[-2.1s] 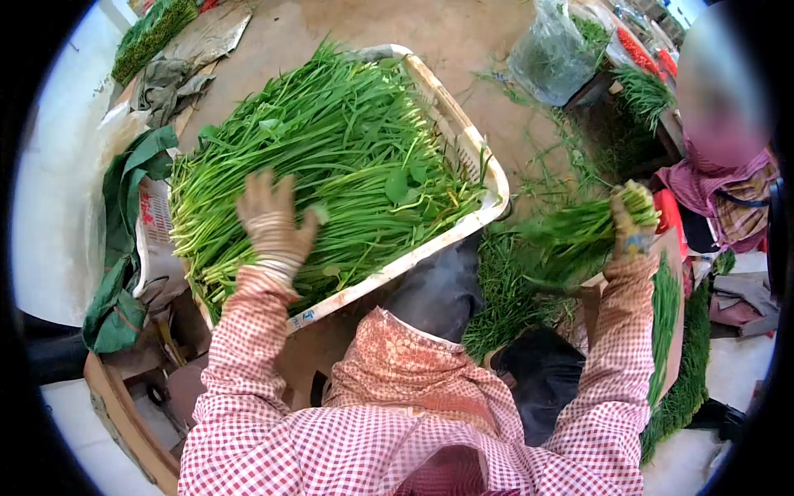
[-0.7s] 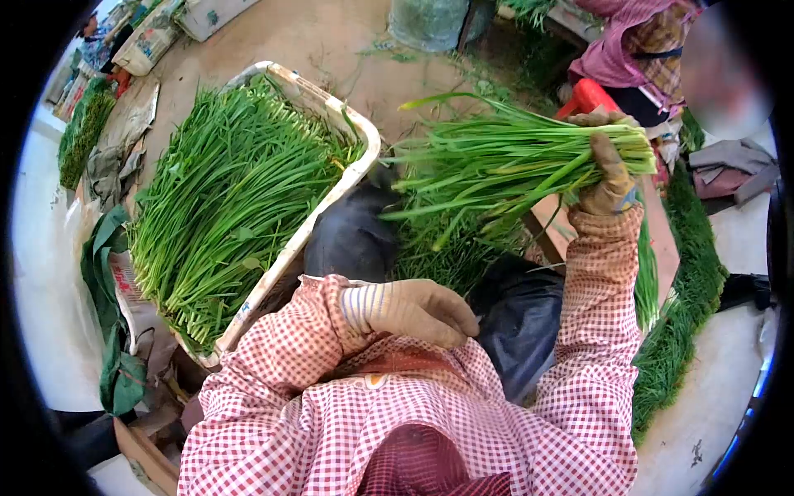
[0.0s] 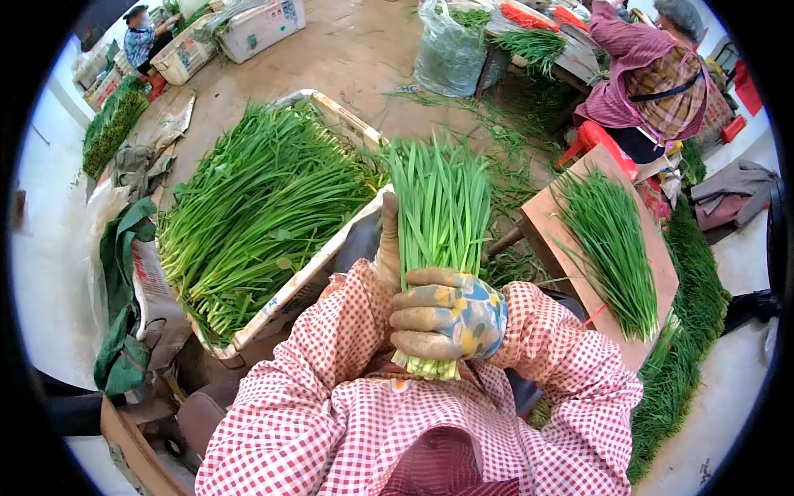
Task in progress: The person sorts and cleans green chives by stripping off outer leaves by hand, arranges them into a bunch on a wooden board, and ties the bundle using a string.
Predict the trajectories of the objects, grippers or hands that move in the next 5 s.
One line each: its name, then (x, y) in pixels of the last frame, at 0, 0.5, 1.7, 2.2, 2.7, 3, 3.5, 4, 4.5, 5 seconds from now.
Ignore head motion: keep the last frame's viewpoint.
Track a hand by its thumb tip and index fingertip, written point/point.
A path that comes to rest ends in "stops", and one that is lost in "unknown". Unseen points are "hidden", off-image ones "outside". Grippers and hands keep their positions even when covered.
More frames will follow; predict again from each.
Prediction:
bunch of green chives: (439, 242) (481, 182) (645, 139) (455, 232) (416, 289) (424, 309) stops
left hand: (394, 189)/(467, 191) (472, 214)/(497, 185) (551, 242)/(543, 206) (469, 195)/(487, 204) (385, 358)/(415, 298) (389, 377)/(415, 339) (412, 374)/(430, 339) (410, 361)/(422, 337) (416, 364)/(424, 338) (418, 365)/(417, 323)
right hand: (422, 337)/(397, 335) (527, 227)/(541, 185) (636, 161)/(628, 132) (452, 273)/(446, 241) (510, 271)/(462, 254) (534, 212)/(525, 216) (469, 298)/(480, 259) (505, 225)/(499, 227) (448, 271)/(454, 236) (472, 237)/(469, 224)

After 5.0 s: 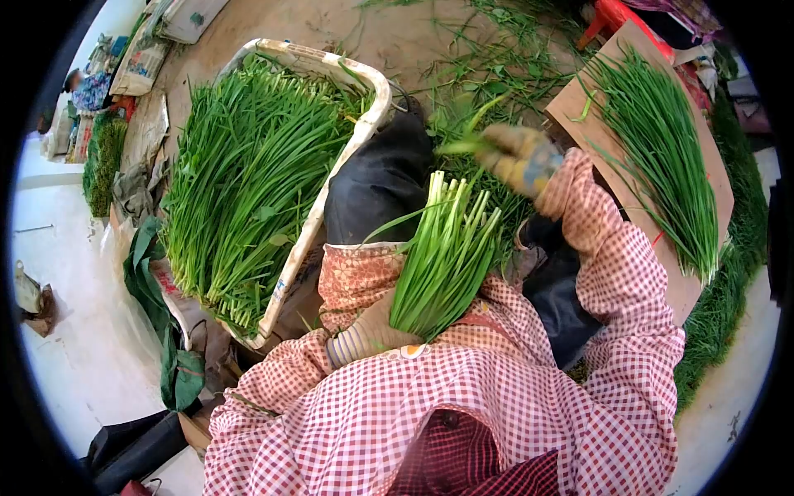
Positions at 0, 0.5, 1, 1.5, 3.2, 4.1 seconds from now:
bunch of green chives: (440, 267) (442, 281) (440, 284) (432, 278) (411, 272) (407, 269)
left hand: (433, 343)/(431, 283) (419, 305)/(430, 286) (423, 353)/(411, 285) (403, 359)/(415, 302) (401, 355)/(399, 303) (400, 352)/(395, 305)
right hand: (480, 165)/(476, 146) (444, 236)/(439, 208) (456, 200)/(445, 189) (475, 163)/(469, 171) (485, 210)/(488, 185) (484, 211)/(482, 196)

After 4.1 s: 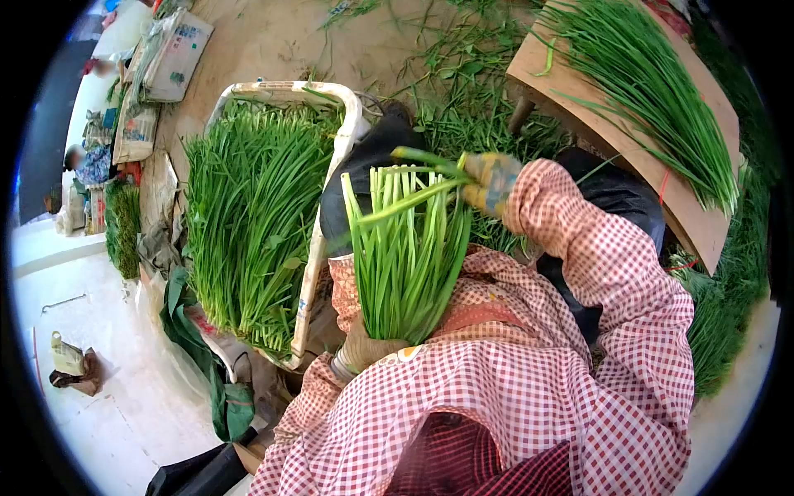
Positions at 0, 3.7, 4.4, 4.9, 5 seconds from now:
bunch of green chives: (407, 267) (416, 274) (425, 262) (397, 264) (416, 270)
left hand: (413, 348)/(403, 304) (395, 365)/(410, 313) (419, 337)/(422, 296) (385, 358)/(401, 290) (413, 363)/(428, 296)
right hand: (469, 192)/(465, 178) (462, 207)/(463, 209) (420, 154)/(428, 144) (494, 227)/(424, 186) (518, 235)/(436, 147)

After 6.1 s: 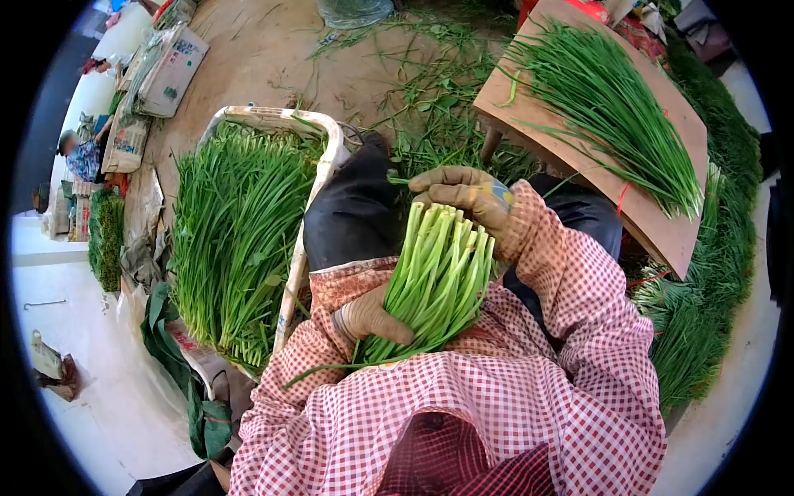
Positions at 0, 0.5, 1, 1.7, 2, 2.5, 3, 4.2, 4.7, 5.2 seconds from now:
bunch of green chives: (432, 285) (380, 270) (425, 309) (466, 72) (399, 153) (384, 130) (392, 44) (447, 152) (624, 127) (617, 115)
left hand: (412, 343)/(451, 289) (366, 324)/(398, 266) (420, 353)/(467, 301) (514, 388)/(553, 276) (377, 144)/(457, 106) (445, 134)/(455, 127) (470, 141)/(469, 126) (412, 157)/(459, 127) (590, 81)/(603, 68) outside
right hand: (434, 187)/(418, 185) (442, 195)/(432, 175) (429, 245)/(424, 214) outside (576, 129)/(592, 122) (488, 253)/(514, 150) (518, 92)/(507, 62) (566, 253)/(568, 194) (674, 208)/(675, 177) (687, 176)/(684, 175)

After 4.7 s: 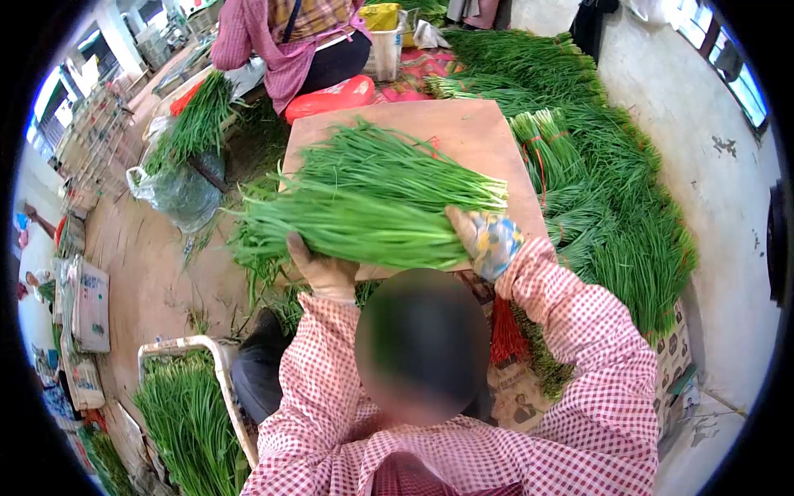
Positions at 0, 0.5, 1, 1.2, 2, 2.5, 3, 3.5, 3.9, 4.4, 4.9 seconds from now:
bunch of green chives: (354, 229) (382, 194) (366, 177) (367, 184) (381, 180) (373, 181) (380, 183) (379, 194) (368, 194) stops
left hand: (290, 235)/(312, 196) (204, 174)/(209, 176) (442, 223)/(465, 159) (442, 221)/(458, 160) (443, 216)/(448, 169) (445, 222)/(446, 171) (441, 220)/(443, 173) (441, 224)/(437, 176) (440, 223)/(438, 170) (438, 224)/(437, 181) (435, 226)/(440, 182)
right hand: (467, 231)/(447, 207) (479, 178)/(482, 175) (479, 192)/(477, 176) (487, 210)/(475, 173) (457, 207)/(464, 148) (462, 219)/(457, 173) (461, 218)/(455, 175) (453, 180)/(448, 168) (401, 164)/(408, 165) (353, 72)/(362, 63) (370, 136)/(366, 119)

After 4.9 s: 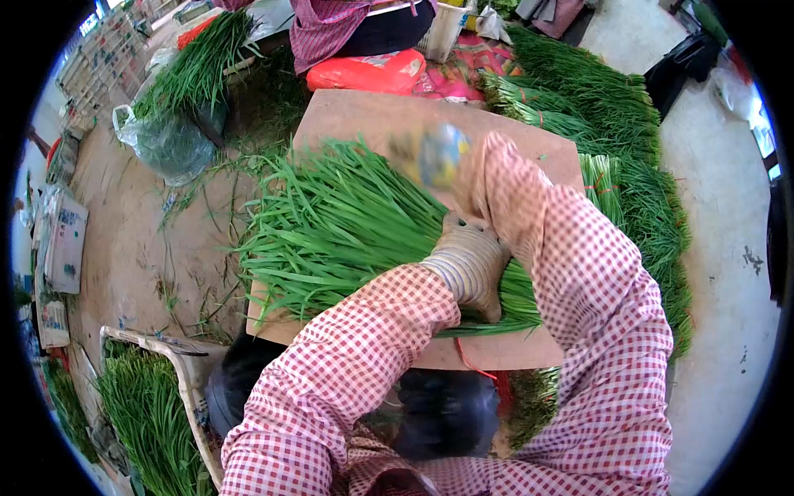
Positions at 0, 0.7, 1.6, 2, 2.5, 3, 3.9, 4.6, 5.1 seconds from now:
bunch of green chives: (397, 246) (408, 243) (420, 249) (420, 249) (417, 247) (401, 247) (399, 249) (402, 256) (409, 260)
red string: (460, 352) (504, 206) (465, 361) (457, 356) (507, 343) (518, 302) (517, 299) stops
left hand: (482, 315)/(500, 247) (495, 313)/(500, 244) (494, 311)/(510, 240) (491, 306)/(512, 241) (493, 306)/(504, 241) (494, 312)/(509, 234) (493, 317)/(512, 242) (485, 313)/(511, 236) (493, 318)/(512, 234)
right hand: (423, 151)/(422, 123) (515, 194)/(510, 183) (522, 350)/(514, 321) (454, 372)/(449, 357) (510, 349)/(513, 333) (534, 267)/(539, 239) (519, 257)/(525, 252) (535, 276)/(537, 264) (522, 274)/(530, 263)

